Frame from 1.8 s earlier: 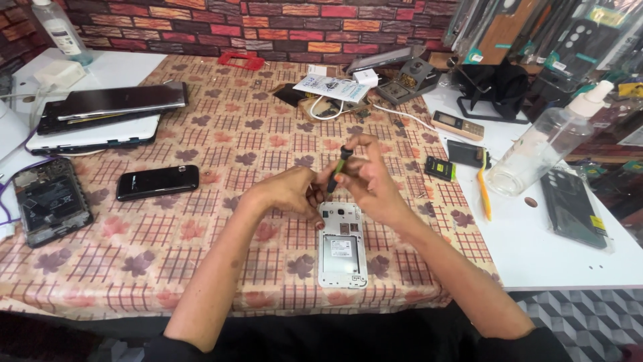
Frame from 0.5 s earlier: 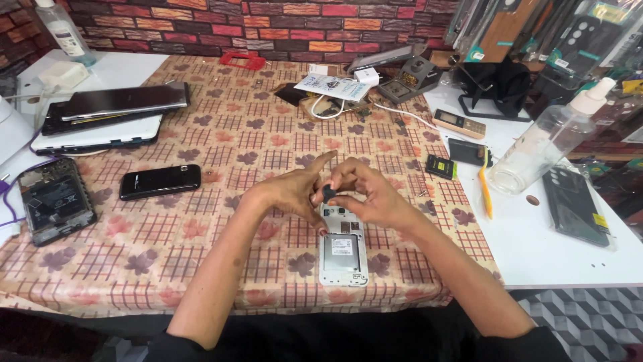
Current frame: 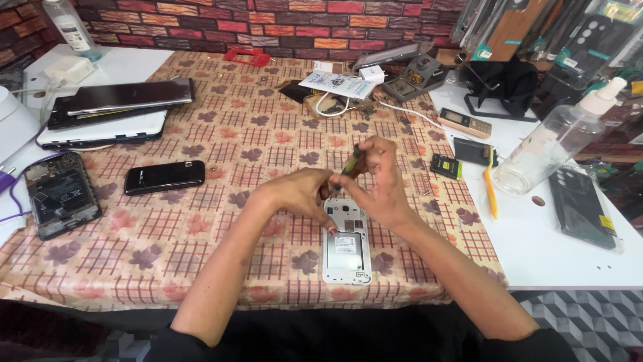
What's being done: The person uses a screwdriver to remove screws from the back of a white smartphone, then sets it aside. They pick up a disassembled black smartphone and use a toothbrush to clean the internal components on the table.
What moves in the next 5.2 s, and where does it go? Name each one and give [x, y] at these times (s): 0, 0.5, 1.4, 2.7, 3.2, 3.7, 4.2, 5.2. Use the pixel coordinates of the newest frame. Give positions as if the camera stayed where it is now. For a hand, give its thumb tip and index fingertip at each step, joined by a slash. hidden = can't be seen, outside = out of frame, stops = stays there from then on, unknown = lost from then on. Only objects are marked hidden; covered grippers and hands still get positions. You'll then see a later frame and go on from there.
white smartphone with back removed: [346, 241] [325, 229] [102, 129] stops
black and green screwdriver: [346, 171] [396, 139] [366, 155] [343, 163] [331, 172] [332, 170] [355, 181] [359, 206]
disassembled black smartphone: [62, 195] [62, 195] [62, 195] [65, 200] [75, 200] [69, 190] [273, 224] [321, 233]
phone circuit board: [53, 167] [53, 167] hidden hidden hidden [86, 147] [296, 210] [352, 227]
left hand: [332, 234]/[333, 187] [308, 221]/[302, 190] [95, 137]/[71, 147] [94, 178]/[18, 155] [89, 169]/[45, 153] [110, 158]/[52, 136] [316, 237]/[323, 176] [335, 248]/[338, 223]
right hand: [339, 173]/[364, 143] [392, 135]/[420, 109] [369, 149]/[393, 118] [361, 155]/[374, 123] [354, 161]/[357, 127] [358, 168]/[349, 136] [369, 184]/[353, 161] [363, 228]/[355, 215]

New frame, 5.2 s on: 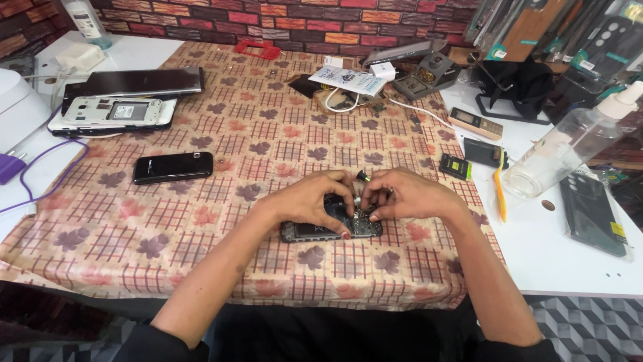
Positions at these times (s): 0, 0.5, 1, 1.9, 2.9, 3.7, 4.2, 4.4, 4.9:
black and green screwdriver: [380, 189] [380, 189] [380, 189] [380, 189] [380, 189] [420, 166] [414, 164] stops
disassembled black smartphone: [331, 223] [329, 222] [329, 223] [289, 214] [277, 207] stops
yellow-orange toothbrush: [498, 185] [498, 185] [498, 185] [498, 185] [445, 156] [430, 155] [402, 190] [393, 192] [388, 200]
left hand: [343, 240]/[347, 215] [342, 241]/[344, 214] [343, 239]/[344, 214] [318, 232]/[330, 180] [347, 239]/[351, 193] [344, 237]/[350, 192] [346, 242]/[347, 192] [346, 243]/[346, 187] [345, 241]/[347, 185]
right hand: [373, 221]/[365, 208] [375, 223]/[370, 217] [376, 222]/[367, 213] [372, 207]/[365, 193] [429, 166]/[426, 163] [421, 177]/[427, 158] [410, 191]/[397, 186] [399, 195]/[386, 191] [395, 201]/[383, 193]

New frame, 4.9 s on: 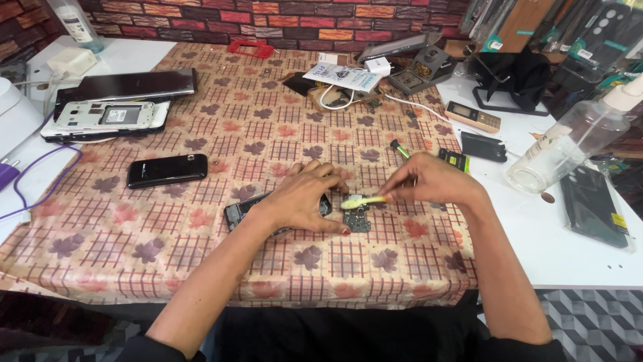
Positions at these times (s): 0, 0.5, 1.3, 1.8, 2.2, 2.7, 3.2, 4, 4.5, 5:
yellow-orange toothbrush: [384, 198] [385, 187] [392, 201] [397, 199] [399, 192] [400, 204] [391, 208] [384, 212] [389, 208] [403, 207]
left hand: [342, 240]/[342, 184] [342, 241]/[338, 187] [342, 241]/[338, 193] [340, 238]/[336, 187] [340, 238]/[336, 191] [344, 212]/[341, 188] [340, 212]/[346, 201] [338, 207]/[341, 201] stops
right hand: [391, 198]/[379, 191] [390, 193]/[381, 185] [395, 204]/[387, 196] [405, 196]/[396, 191] [407, 194]/[397, 189] [410, 204]/[400, 199] [396, 206]/[387, 199] [391, 208]/[384, 203] [396, 207]/[386, 203] [408, 205]/[401, 201]

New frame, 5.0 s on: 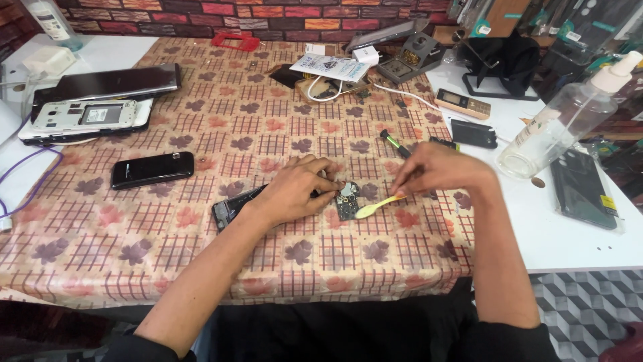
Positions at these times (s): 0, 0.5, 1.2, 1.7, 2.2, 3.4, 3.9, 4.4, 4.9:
yellow-orange toothbrush: [396, 198] [391, 200] [378, 191] [375, 184] [374, 185] [397, 189] [392, 195] [397, 195] [381, 193]
left hand: [331, 199]/[335, 192] [332, 198]/[335, 190] [341, 228]/[342, 181] [345, 233]/[340, 181] [344, 235]/[340, 182] [346, 233]/[343, 184] [340, 206]/[338, 190] [342, 207]/[337, 189] [338, 200]/[340, 191]
right hand: [401, 195]/[394, 192] [397, 192]/[388, 189] [382, 187]/[375, 180] [381, 187]/[374, 181] [379, 191]/[373, 186] [405, 182]/[398, 178] [401, 192]/[393, 188] [403, 195]/[395, 193] [388, 197]/[382, 192]

